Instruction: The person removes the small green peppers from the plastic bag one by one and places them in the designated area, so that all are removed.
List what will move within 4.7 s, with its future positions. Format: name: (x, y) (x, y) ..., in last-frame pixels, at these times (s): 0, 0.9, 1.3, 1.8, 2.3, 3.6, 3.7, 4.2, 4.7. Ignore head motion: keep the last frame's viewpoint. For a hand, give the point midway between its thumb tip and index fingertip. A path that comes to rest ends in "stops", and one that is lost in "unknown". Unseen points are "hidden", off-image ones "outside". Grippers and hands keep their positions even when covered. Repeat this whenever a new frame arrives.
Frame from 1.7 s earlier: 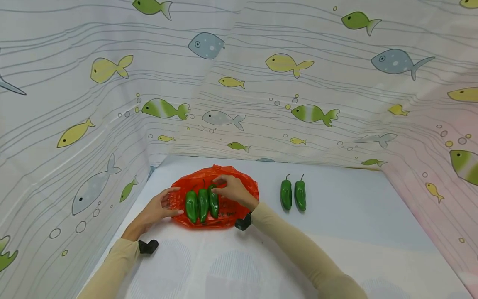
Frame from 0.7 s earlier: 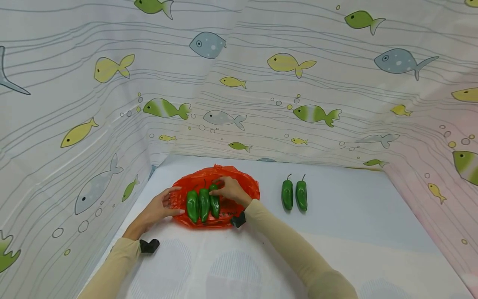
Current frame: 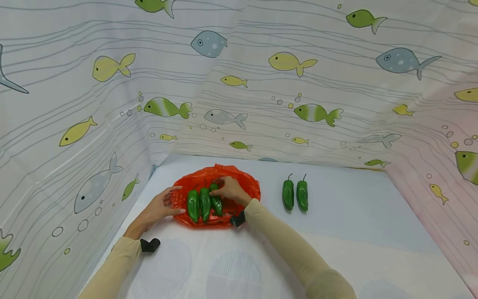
small green pepper: (217, 201) (219, 201) (220, 202) (220, 201) (220, 200) (227, 202) (228, 201) (235, 197) (243, 195)
right hand: (207, 189) (209, 189) (211, 187) (211, 186) (212, 184) (217, 184) (218, 183) (226, 180) (235, 177)

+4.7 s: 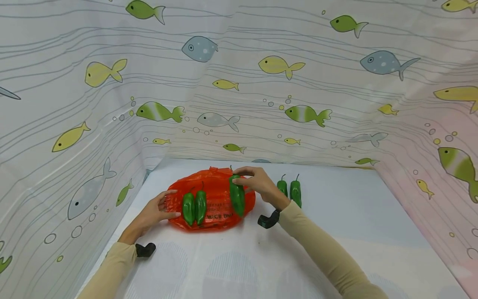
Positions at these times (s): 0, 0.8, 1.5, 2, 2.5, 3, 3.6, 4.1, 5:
small green pepper: (237, 196) (256, 190) (273, 190) (287, 189) (300, 191) (311, 192) (311, 194) (310, 196) (308, 195)
right hand: (229, 178) (250, 174) (268, 174) (284, 174) (299, 174) (310, 176) (310, 179) (309, 181) (307, 181)

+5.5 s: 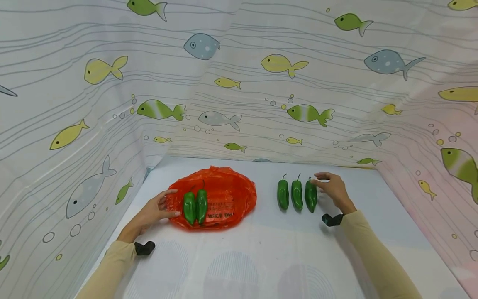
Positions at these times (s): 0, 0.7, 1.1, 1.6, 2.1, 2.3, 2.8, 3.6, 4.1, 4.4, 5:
right hand: (311, 179) (294, 175) (282, 176) (266, 174) (244, 177) (236, 179) (218, 187) (203, 194) (199, 194) stops

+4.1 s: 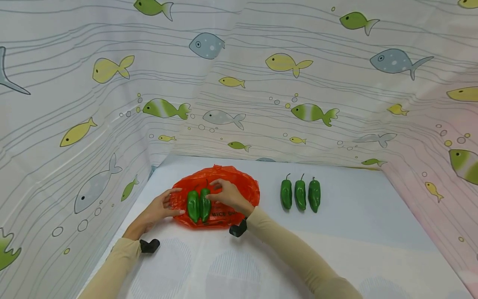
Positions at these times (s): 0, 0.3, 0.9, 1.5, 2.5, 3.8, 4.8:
small green pepper: (205, 204) (205, 204) (205, 204) (205, 204) (208, 201) (216, 200) (221, 205)

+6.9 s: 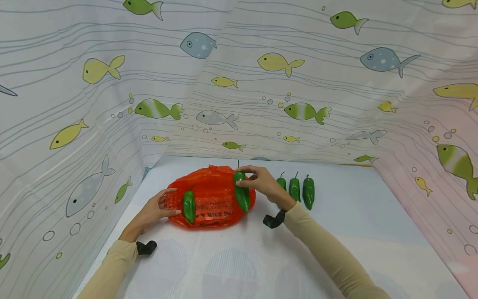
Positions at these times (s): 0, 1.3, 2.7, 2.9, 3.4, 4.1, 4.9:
small green pepper: (242, 192) (271, 191) (298, 189) (303, 189) (312, 190) (320, 192) (322, 194)
right hand: (232, 178) (263, 178) (293, 177) (298, 177) (307, 178) (315, 180) (316, 182)

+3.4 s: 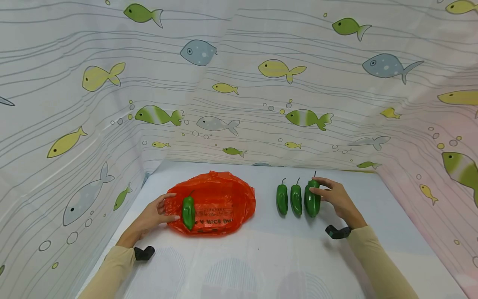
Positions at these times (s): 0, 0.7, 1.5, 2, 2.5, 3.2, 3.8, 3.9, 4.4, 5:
small green pepper: (314, 199) (322, 200) stops
right hand: (308, 185) (317, 186) (318, 188) (318, 189) (319, 189) (322, 183) (307, 178) (304, 177) (286, 177) (265, 179)

